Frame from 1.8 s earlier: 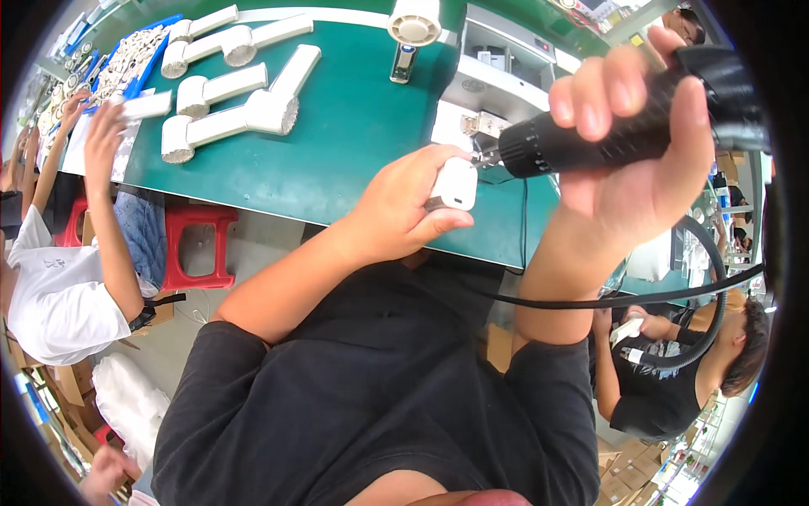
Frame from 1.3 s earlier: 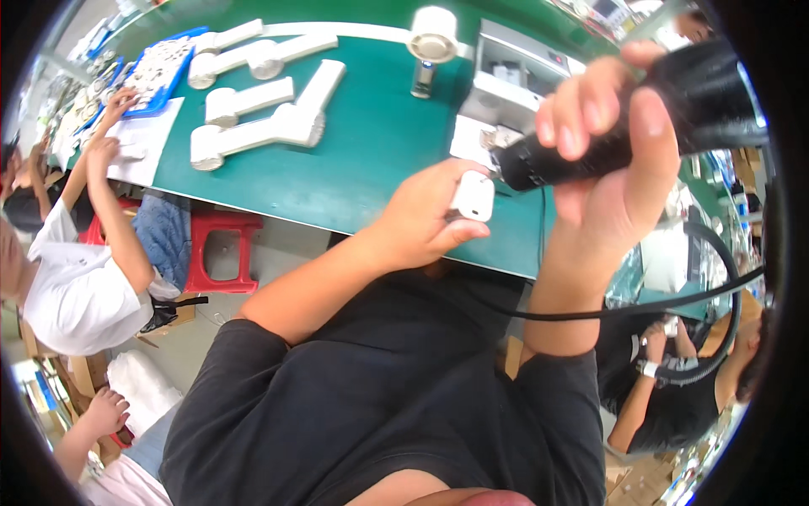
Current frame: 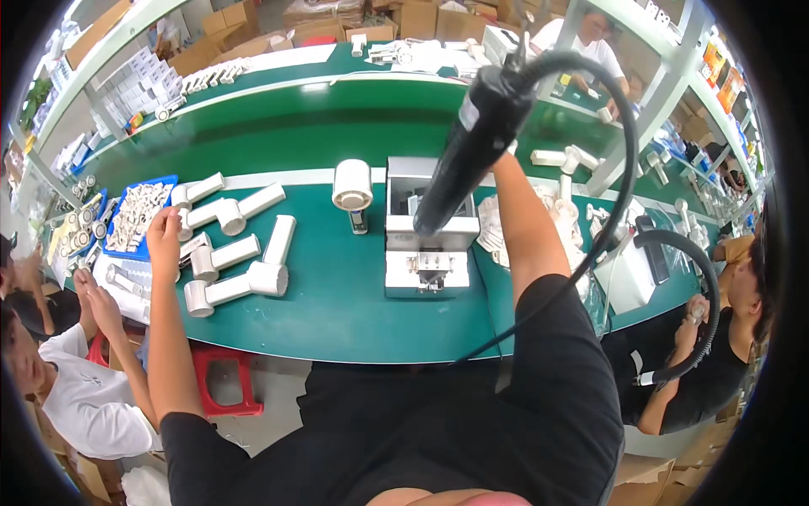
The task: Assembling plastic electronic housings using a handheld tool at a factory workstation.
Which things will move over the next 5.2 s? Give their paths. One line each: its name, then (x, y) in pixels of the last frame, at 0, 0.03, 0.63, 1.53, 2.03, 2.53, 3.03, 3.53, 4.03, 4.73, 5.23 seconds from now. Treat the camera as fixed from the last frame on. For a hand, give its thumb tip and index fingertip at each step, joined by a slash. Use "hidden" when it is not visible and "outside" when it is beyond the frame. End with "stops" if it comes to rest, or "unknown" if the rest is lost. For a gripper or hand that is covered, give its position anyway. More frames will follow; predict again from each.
black electric screwdriver: (465, 152) (465, 152) (465, 152) (465, 152) (465, 152) (503, 190) (518, 206) (500, 217) (494, 198) (478, 222) (462, 241)
white handheld fan housing: hidden hidden (501, 302) (409, 318) (390, 317) (386, 318) (404, 312) (406, 313) (392, 315) (401, 313) (401, 312)
small white end cap: hidden hidden hidden (479, 283) (394, 307) (390, 309) (411, 303) (411, 305) (395, 305) (406, 305) (410, 302)
left hand: (179, 212)/(183, 211) (169, 211)/(175, 210) (448, 343)/(448, 300) (427, 329)/(410, 278) (408, 327)/(400, 285) (398, 334)/(396, 282) (421, 325)/(406, 281) (426, 330)/(410, 283) (406, 332)/(398, 284) (419, 328)/(405, 281) (426, 333)/(413, 287)
right hand: (480, 145)/(469, 134) (473, 148)/(462, 138) (515, 313)/(513, 270) (470, 291)/(484, 285) (505, 233)/(564, 194) (448, 215)/(463, 192) (498, 237)/(465, 184) (463, 232)/(457, 180) (455, 210)/(465, 187) (448, 213)/(454, 159) (482, 221)/(444, 144)

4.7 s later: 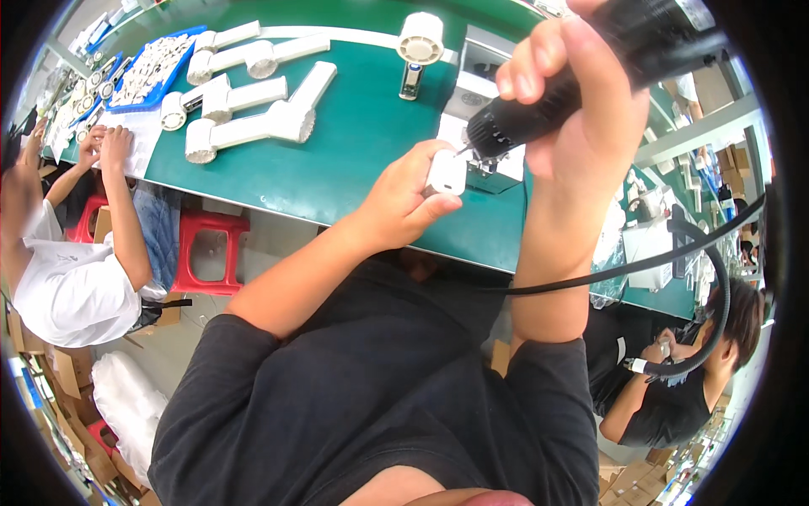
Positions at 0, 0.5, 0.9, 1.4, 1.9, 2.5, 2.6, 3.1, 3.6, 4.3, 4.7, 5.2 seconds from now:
black electric screwdriver: (592, 70) (575, 66) (624, 95) (582, 16) (582, 16) (582, 16) (582, 16) (582, 16) (582, 16) (567, 88) (594, 102) (614, 100)
white handheld fan housing: (444, 178) (448, 175) outside (273, 36) (259, 33) stops
white handheld fan housing: hidden hidden hidden hidden hidden (548, 222) (499, 224) (470, 206) (490, 203) (440, 177) (448, 178) (462, 186)
small white end cap: (447, 173) (454, 170) outside hidden hidden hidden hidden hidden hidden hidden hidden hidden
small white end cap: hidden hidden hidden hidden hidden hidden hidden (566, 243) (495, 201) (445, 171) (454, 172) (468, 181)
left hand: (460, 201)/(449, 148) (469, 209)/(460, 156) outside (286, 45)/(281, 32) (276, 12)/(273, 1) (476, 234)/(489, 184) (483, 257)/(503, 188) (492, 227)/(497, 182) (499, 230)/(503, 166) (451, 196)/(455, 151) (464, 202)/(462, 151) (477, 212)/(477, 160)
right hand: (596, 17)/outside (620, 48)/outside (649, 85)/(629, 38) (634, 67)/(635, 58) (541, 56)/(544, 37) (547, 239)/(556, 190) (509, 244)/(513, 192) (571, 235)/(577, 224) (504, 189)/(510, 171) (519, 85)/(542, 59) (551, 98)/(571, 45) (566, 89)/(554, 94)

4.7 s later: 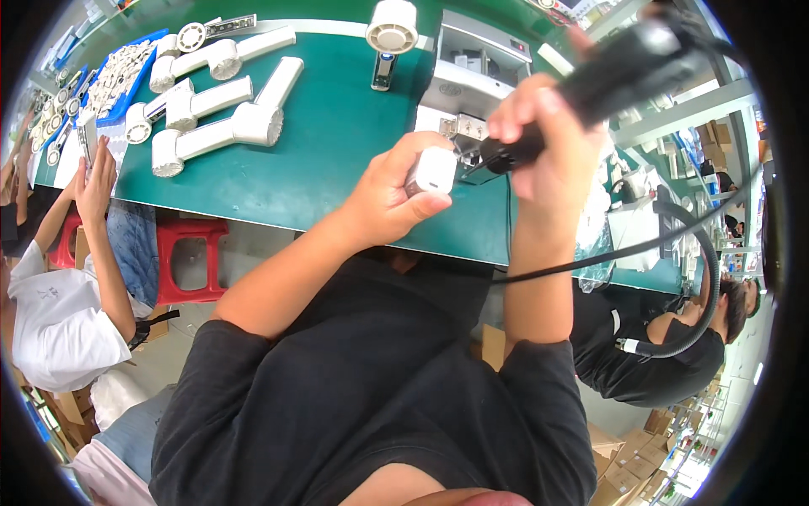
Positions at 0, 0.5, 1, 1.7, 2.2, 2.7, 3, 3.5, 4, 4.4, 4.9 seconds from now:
black electric screwdriver: (588, 95) (615, 97) (545, 78) (541, 85) (606, 93) (617, 100) (612, 94) (593, 48) stops
white handheld fan housing: (430, 176) (445, 183) (419, 175) (426, 175) (448, 182) (439, 176) (265, 77) (164, 57) (153, 77) (139, 92) (163, 63)
white handheld fan housing: hidden hidden hidden hidden hidden hidden hidden hidden (556, 60) (506, 38) (590, 84)
small white end cap: (436, 170) (451, 177) (421, 165) (430, 166) (453, 177) (446, 169) (270, 35) hidden hidden hidden hidden
left hand: (448, 202)/(444, 146) (462, 210)/(459, 155) (432, 198)/(432, 140) (442, 202)/(439, 137) (464, 209)/(459, 160) (461, 210)/(455, 153) (285, 56)/(270, 28) (157, 71)/(157, 48) (142, 86)/(150, 62) (136, 98)/(130, 73) (348, 161)/(351, 141)
right hand: (545, 92)/(564, 33) (570, 90)/(556, 94) (503, 80)/(526, 71) (498, 100)/(528, 51) (584, 94)/(600, 19) (635, 93)/(634, 24) (599, 111)/(605, 62) (663, 258)/(659, 246) (647, 201)/(656, 195) (522, 45)/(537, 32) (603, 105)/(614, 94)

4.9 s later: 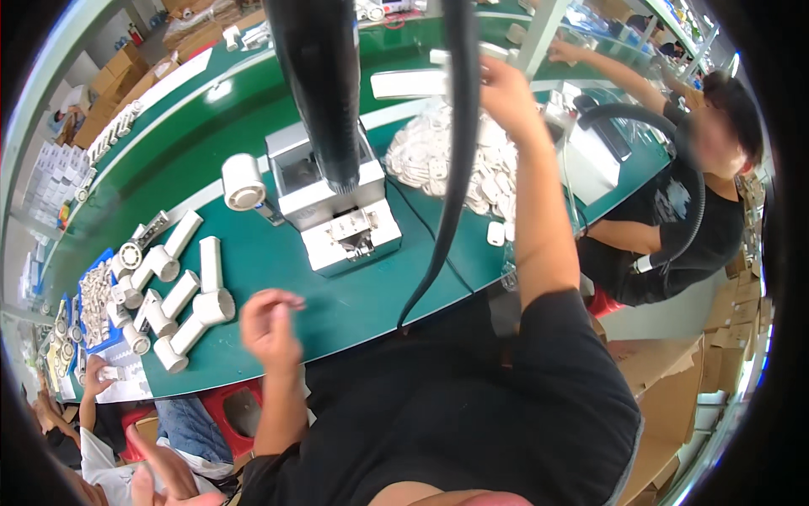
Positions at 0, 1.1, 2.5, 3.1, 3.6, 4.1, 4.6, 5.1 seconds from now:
black electric screwdriver: (319, 76) (319, 76) (425, 104) (415, 101) (412, 104) (420, 93) (467, 101) (443, 103)
white handheld fan housing: (430, 83) (356, 284) (319, 294) (319, 291) (314, 295) (319, 292) (326, 287) (330, 289)
small white end cap: hidden (451, 208) (320, 288) (317, 284) (313, 289) (320, 283) (330, 275) (340, 274)
left hand: (281, 306)/(272, 292) (383, 301)/(351, 248) (338, 310)/(318, 261) (339, 302)/(317, 258) (332, 309)/(312, 259) (339, 303)/(316, 258) (352, 294)/(324, 255) (364, 296)/(334, 255)
right hand: (459, 87)/(466, 64) (449, 209)/(443, 189) (326, 168)/(330, 153) (323, 160)/(321, 134) (323, 168)/(322, 147) (315, 160)/(320, 135) (382, 145)/(310, 124) (312, 147)/(231, 150)

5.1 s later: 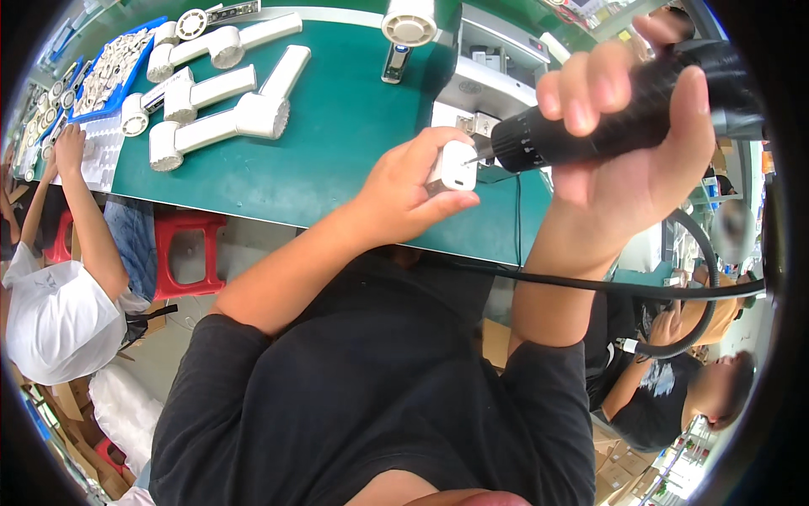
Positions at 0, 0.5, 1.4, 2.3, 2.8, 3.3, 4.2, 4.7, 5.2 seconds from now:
black electric screwdriver: (626, 111) (621, 109) (648, 92) (611, 94) (616, 33) (588, 97) (594, 78) (652, 120) (611, 21)
white handheld fan housing: (451, 172) (446, 170) (434, 171) (451, 177) (439, 176) (434, 176) (449, 168) (335, 90) (192, 56)
small white end cap: (459, 166) (453, 166) (444, 165) (458, 171) (445, 169) (442, 169) (455, 164) (345, 78) hidden
left hand: (472, 201)/(463, 145) (470, 202)/(459, 140) (462, 201)/(452, 147) (471, 210)/(459, 149) (464, 207)/(450, 146) (455, 204)/(448, 147) (469, 201)/(460, 141) (375, 138)/(356, 62) (198, 64)/(196, 41)
right hand: (715, 105)/(644, 17) (690, 83)/(626, 13) (679, 44)/(655, 19) (687, 87)/(611, 9) outside/(602, 6) (561, 73)/(563, 60) (674, 62)/outside (696, 118)/(650, 40) (648, 146)/(658, 119)

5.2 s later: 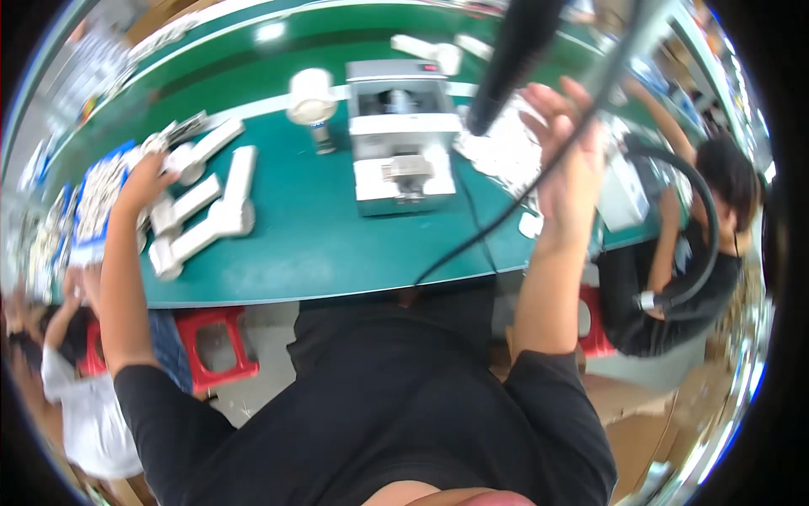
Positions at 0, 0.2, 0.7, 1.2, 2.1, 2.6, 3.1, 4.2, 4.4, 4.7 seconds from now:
white handheld fan housing: (166, 170) (160, 167) (154, 163) (142, 198) (142, 198) (142, 198) (142, 198) hidden hidden hidden
white handheld fan housing: (427, 52) (427, 52) (422, 53) (503, 62) (549, 145) (538, 136) (546, 155) (351, 228) (320, 223) (376, 233)
left hand: (172, 177)/(165, 156) (171, 173)/(164, 151) (161, 143)/(158, 127) (479, 335)/(495, 330) (573, 348)/(570, 328) (567, 405)/(562, 385) (519, 447)/(516, 420) (347, 221)/(353, 183) (326, 211)/(300, 170) (394, 238)/(381, 193)
right hand: (559, 116)/(565, 82) (562, 127)/(558, 118) (421, 65)/(435, 40) (508, 86)/(513, 73) (554, 136)/(534, 119) (549, 133)/(530, 122) (556, 145)/(534, 127) (444, 214)/(413, 186) (523, 172)/(512, 169) (523, 178)/(523, 166)

